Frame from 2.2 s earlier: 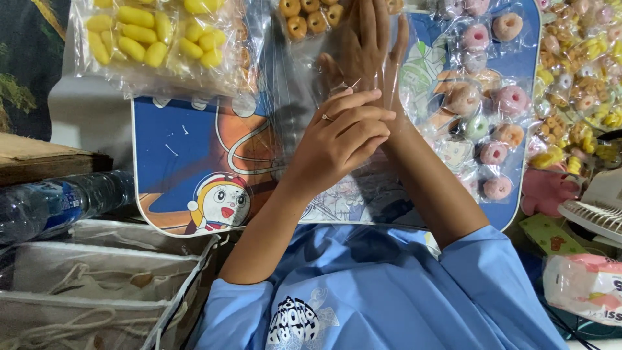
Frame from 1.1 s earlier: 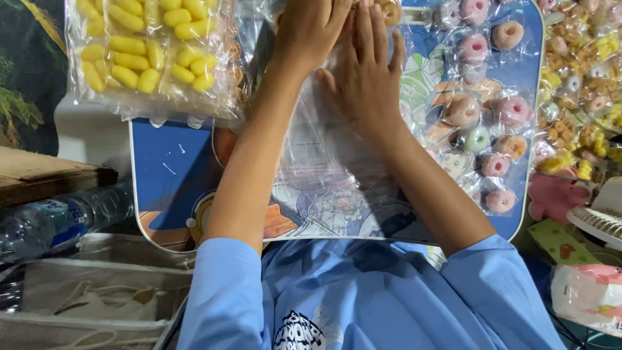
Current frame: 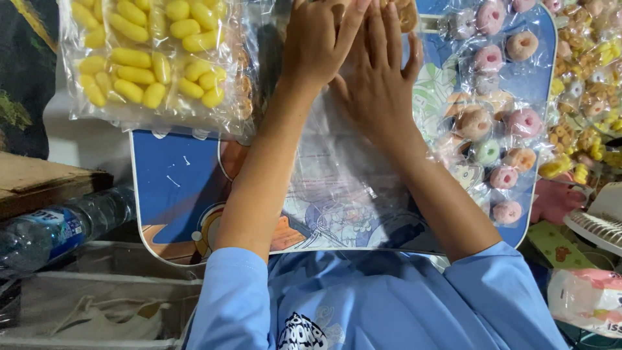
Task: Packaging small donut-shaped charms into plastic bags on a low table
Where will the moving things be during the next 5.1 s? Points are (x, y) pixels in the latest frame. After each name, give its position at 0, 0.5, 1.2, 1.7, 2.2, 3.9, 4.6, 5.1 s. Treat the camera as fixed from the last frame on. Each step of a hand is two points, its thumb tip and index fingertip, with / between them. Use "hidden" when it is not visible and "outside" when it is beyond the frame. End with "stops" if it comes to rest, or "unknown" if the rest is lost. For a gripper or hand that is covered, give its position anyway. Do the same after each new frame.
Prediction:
left hand: (363, 1)/(353, 21) (370, 5)/outside (368, 3)/outside outside (375, 4)/(367, 8) (388, 27)/(397, 12) (393, 24)/(396, 13) (388, 31)/(384, 28)
right hand: (324, 66)/(362, 13) (333, 67)/(361, 13) (321, 75)/(359, 22) (326, 70)/(359, 17) (327, 80)/(356, 24) (336, 103)/(365, 47) outside (536, 149)/(550, 140)

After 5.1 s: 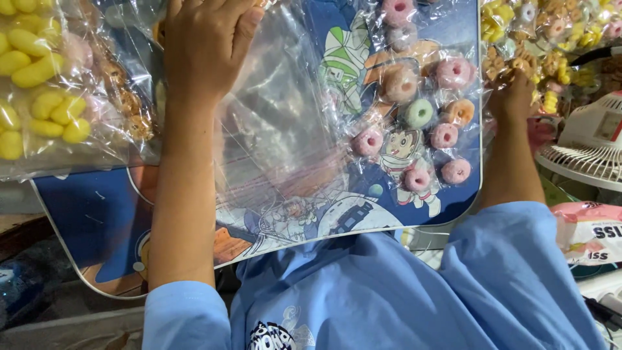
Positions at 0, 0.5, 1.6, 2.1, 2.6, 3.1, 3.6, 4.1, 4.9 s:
pair of brown donut charm packets: hidden hidden (549, 99) (400, 133) stops
left hand: (253, 6)/outside (249, 6)/(244, 9) (247, 11)/(233, 22) (247, 7)/outside (254, 3)/outside outside outside outside outside
right hand: (495, 88)/(508, 74) (517, 100)/(509, 99) (592, 109)/(587, 87) (576, 28)/(572, 19) outside (487, 17)/outside (521, 18)/(520, 22) outside outside

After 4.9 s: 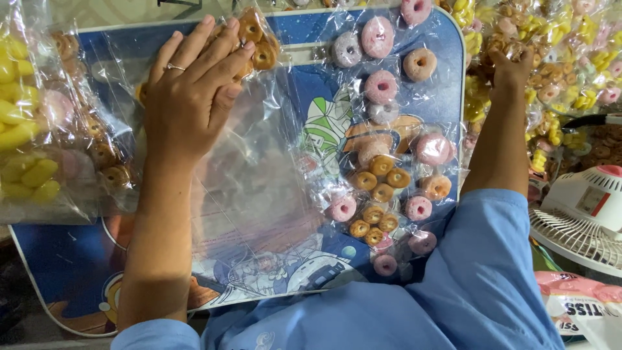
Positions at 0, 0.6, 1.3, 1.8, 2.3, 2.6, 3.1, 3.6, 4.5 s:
packet of brown donut charms: (515, 51) (556, 59) (316, 180) stops
packet of brown donut charms: (520, 44) (592, 39) (343, 262) stops
packet of brown donut charms: hidden hidden hidden hidden (544, 86) (409, 201) stops
right hand: (493, 48)/(523, 47) (568, 57)/(602, 38) (558, 96)/(546, 62) (502, 97)/(499, 115) outside/(593, 75) (530, 85)/(519, 63) (475, 112)/(473, 100) (477, 104)/(473, 90) (477, 67)/(477, 56)

